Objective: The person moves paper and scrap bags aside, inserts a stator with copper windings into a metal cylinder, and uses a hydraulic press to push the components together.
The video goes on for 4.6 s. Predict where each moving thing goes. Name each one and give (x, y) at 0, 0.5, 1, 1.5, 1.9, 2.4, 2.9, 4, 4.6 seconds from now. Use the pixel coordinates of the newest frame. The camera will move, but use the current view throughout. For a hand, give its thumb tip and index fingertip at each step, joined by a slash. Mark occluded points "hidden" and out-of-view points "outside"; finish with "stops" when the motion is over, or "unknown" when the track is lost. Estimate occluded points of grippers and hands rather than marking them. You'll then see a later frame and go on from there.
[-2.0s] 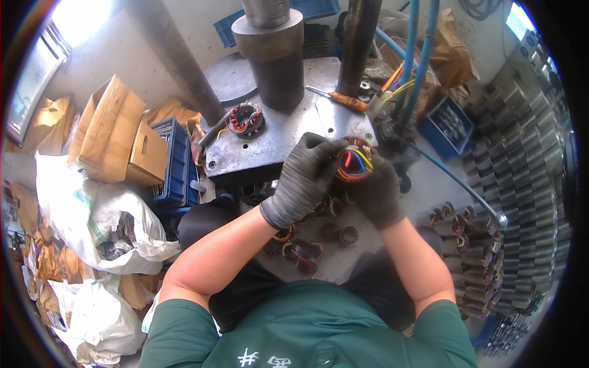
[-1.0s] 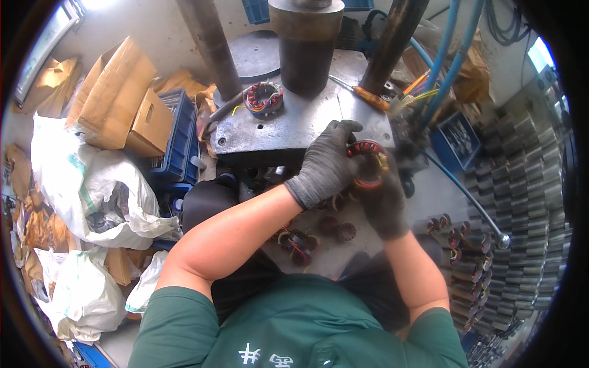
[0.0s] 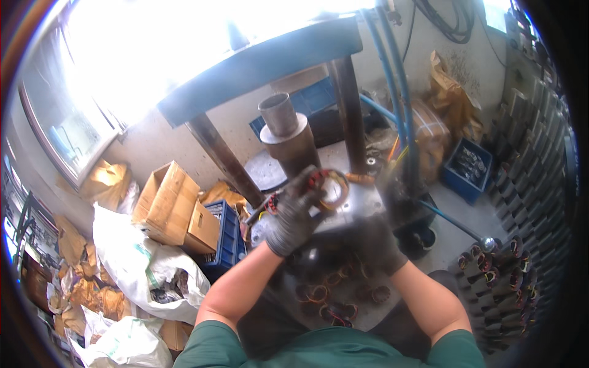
copper-wound stator with colored wires: (329, 190) (272, 88) (270, 92) (273, 94) (270, 98) stops
shiny steel cylinder housing: hidden hidden hidden hidden hidden hidden hidden (219, 204) (220, 109)
blue press lever with ball knob: (456, 224) (456, 224) (456, 224) (456, 224) (456, 224) (456, 224) (456, 224) (447, 171) (446, 173)
left hand: (329, 211)/(325, 186) (279, 96)/(273, 84) (278, 96)/(263, 97) (277, 100)/(263, 100) (272, 109)/(258, 100) (238, 287)/(235, 285) (269, 318)/(262, 317) (205, 209)/(219, 192) (220, 97)/(204, 105)
right hand: (375, 217)/(352, 219) (350, 222)/(339, 229) (344, 224)/(334, 234) (341, 231)/(334, 240) (347, 243)/(340, 240) (447, 250)/(443, 222) (512, 225)/(520, 213) (462, 145)/(483, 133) (456, 147)/(479, 133)

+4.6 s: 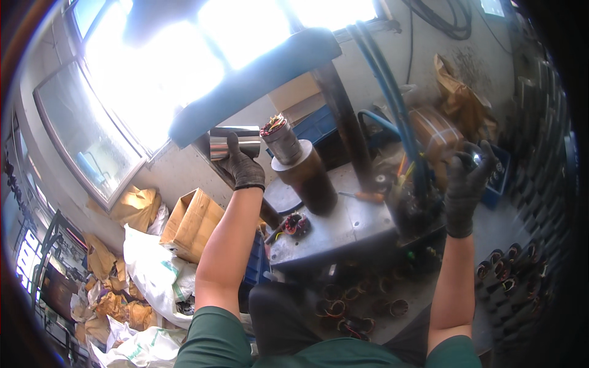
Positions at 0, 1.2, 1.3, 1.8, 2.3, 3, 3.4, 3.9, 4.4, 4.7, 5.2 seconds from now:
shiny steel cylinder housing: (235, 144) (263, 109) (263, 109) (265, 107) (272, 110) (271, 109) (275, 111) (273, 115) (274, 114) (274, 118) (277, 123)
blue press lever with ball knob: (449, 187) (453, 200) (454, 201) (454, 214) (454, 246) (451, 248) (451, 247) (440, 182) (453, 251) stops
left hand: (233, 133)/(221, 140) (267, 102)/(251, 99) (268, 104)/(251, 99) (275, 113)/(254, 111) (294, 133)/(279, 129) (294, 133)/(275, 130) (295, 132)/(275, 129) (295, 136)/(272, 127) (299, 132)/(275, 124) (296, 135)/(273, 129) (287, 132)/(275, 131)
right hand: (457, 159)/(480, 140) (477, 158)/(481, 134) (476, 163)/(479, 135) (468, 193)/(466, 180) (460, 304)/(466, 296) (458, 299)/(465, 300) (459, 299)/(465, 296) (450, 154)/(448, 142) (455, 306)/(462, 301) (454, 303)/(461, 294) (458, 294)/(462, 290)

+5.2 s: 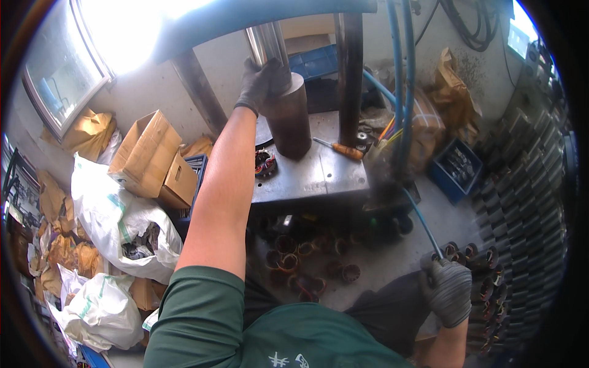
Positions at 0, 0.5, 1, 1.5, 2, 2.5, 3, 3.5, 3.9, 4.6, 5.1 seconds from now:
shiny steel cylinder housing: (268, 50) (270, 55) (278, 60) (271, 65) (275, 66) (275, 66) (271, 67) (273, 67) (275, 65) (278, 148) (311, 180)
blue press lever with ball knob: (424, 225) (424, 224) (428, 225) (424, 221) (426, 220) (426, 214) (425, 221) (425, 213) (432, 143) (433, 150) (433, 210)
left hand: (277, 60)/(262, 58) (281, 60)/(262, 57) (288, 63)/(271, 58) (282, 67)/(265, 61) (285, 70)/(267, 64) (286, 70)/(268, 63) (283, 70)/(267, 64) (283, 69)/(274, 67) (286, 66)/(259, 58) (283, 152)/(283, 136) (313, 174)/(316, 178)
right hand: (428, 273)/(432, 270) (428, 272)/(434, 269) (433, 271)/(437, 272) (434, 271)/(433, 267) (436, 271)/(432, 261) (444, 252)/(443, 243) (437, 269)/(439, 266) (445, 255)/(442, 249) (462, 110)/(455, 94) (452, 128)/(458, 123) (329, 217)/(340, 183)

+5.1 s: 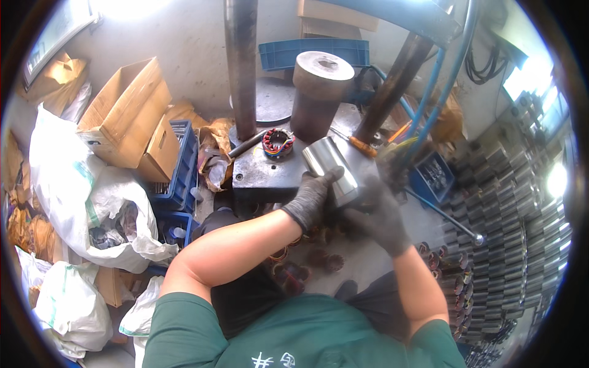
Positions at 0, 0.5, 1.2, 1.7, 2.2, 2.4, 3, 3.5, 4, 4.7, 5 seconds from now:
red-wound stator with colored wires: (277, 144) (274, 139) (253, 163) (253, 163) (253, 163) (253, 163) (253, 163) (253, 163) (253, 163) (239, 156) (242, 157)
shiny steel cylinder housing: (331, 171) (343, 160) (302, 151) (320, 165) (307, 165) (297, 157) (311, 156) (354, 231) (446, 274) (455, 272) (459, 272)
dull gray metal sleeve: hidden hidden hidden hidden (330, 187) (338, 194) (335, 50) stops
left hand: (340, 166)/(333, 169) (297, 156)/(288, 138) (283, 137)/(271, 121) (296, 139)/(290, 125) (300, 129)/(296, 124) (290, 123)/(284, 119) (306, 118)/(302, 112) (367, 229)/(379, 221) (359, 240)/(375, 231) (256, 163)/(256, 136) (241, 158)/(250, 135)
right hand: (353, 212)/(368, 180) (357, 178)/(338, 176) (310, 171)/(318, 142) (330, 189)/(346, 161) (328, 208)/(347, 172) (334, 217)/(354, 180) (321, 63)/(347, 50) (357, 219)/(345, 212) (449, 291)/(447, 282) (438, 268)/(435, 269) (418, 244)/(422, 234)

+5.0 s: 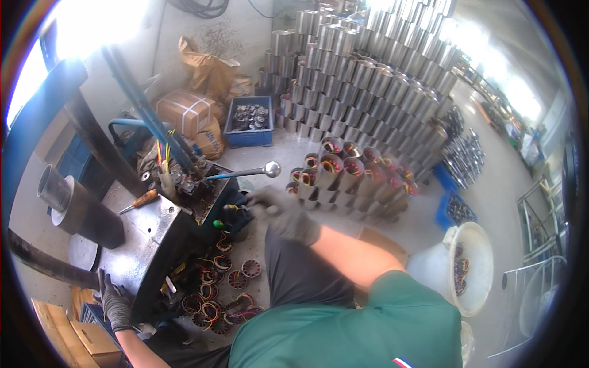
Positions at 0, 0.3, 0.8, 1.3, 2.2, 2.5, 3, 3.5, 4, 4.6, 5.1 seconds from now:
red-wound stator with colored wires: (115, 293) (130, 269) (178, 238) (184, 245) (184, 246) (181, 246) (179, 252) (184, 251) (179, 251) (168, 252) (166, 253)
left hand: (118, 291)/(104, 272) (134, 269)/(120, 254) (163, 251)/(162, 245) (186, 256)/(181, 239) (188, 249)/(175, 237) (186, 265)/(169, 235) (195, 271)/(184, 255) (206, 272)/(190, 255) (205, 264)/(169, 236) (196, 266)/(149, 239) (187, 263)/(145, 239)
right hand: (254, 209)/(251, 195) (167, 243)/(167, 246) (183, 214)/(172, 229) (185, 224)/(177, 237) (188, 260)/(177, 230) (191, 246)/(176, 233) (190, 265)/(170, 218) (189, 266)/(175, 233) (192, 262)/(170, 227) (196, 271)/(168, 217) (194, 268)/(170, 225)

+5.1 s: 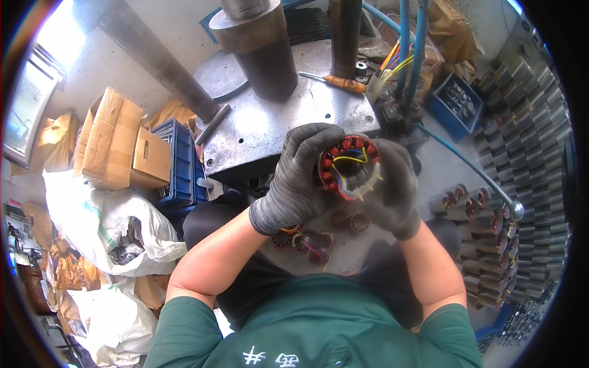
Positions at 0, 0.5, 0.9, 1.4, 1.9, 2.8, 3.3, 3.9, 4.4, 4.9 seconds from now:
red-wound stator with colored wires: (350, 167) (349, 166) (324, 144) (303, 128) (300, 126) (343, 168) (337, 160) outside outside outside
left hand: (352, 191)/(339, 131) (351, 196)/(341, 130) (305, 131)/(336, 124) (261, 118)/(323, 119) (257, 117)/(318, 118) (326, 143)/(349, 154) (317, 133)/(348, 142) (270, 4)/outside outside outside
right hand: (354, 203)/(377, 142) (345, 203)/(373, 141) (371, 194)/(372, 146) (337, 201)/(338, 172) (334, 229)/(331, 216) (345, 157)/(347, 148) (349, 150)/(349, 140) (337, 164)/(335, 154) (328, 174)/(327, 162) (321, 179)/(319, 164)

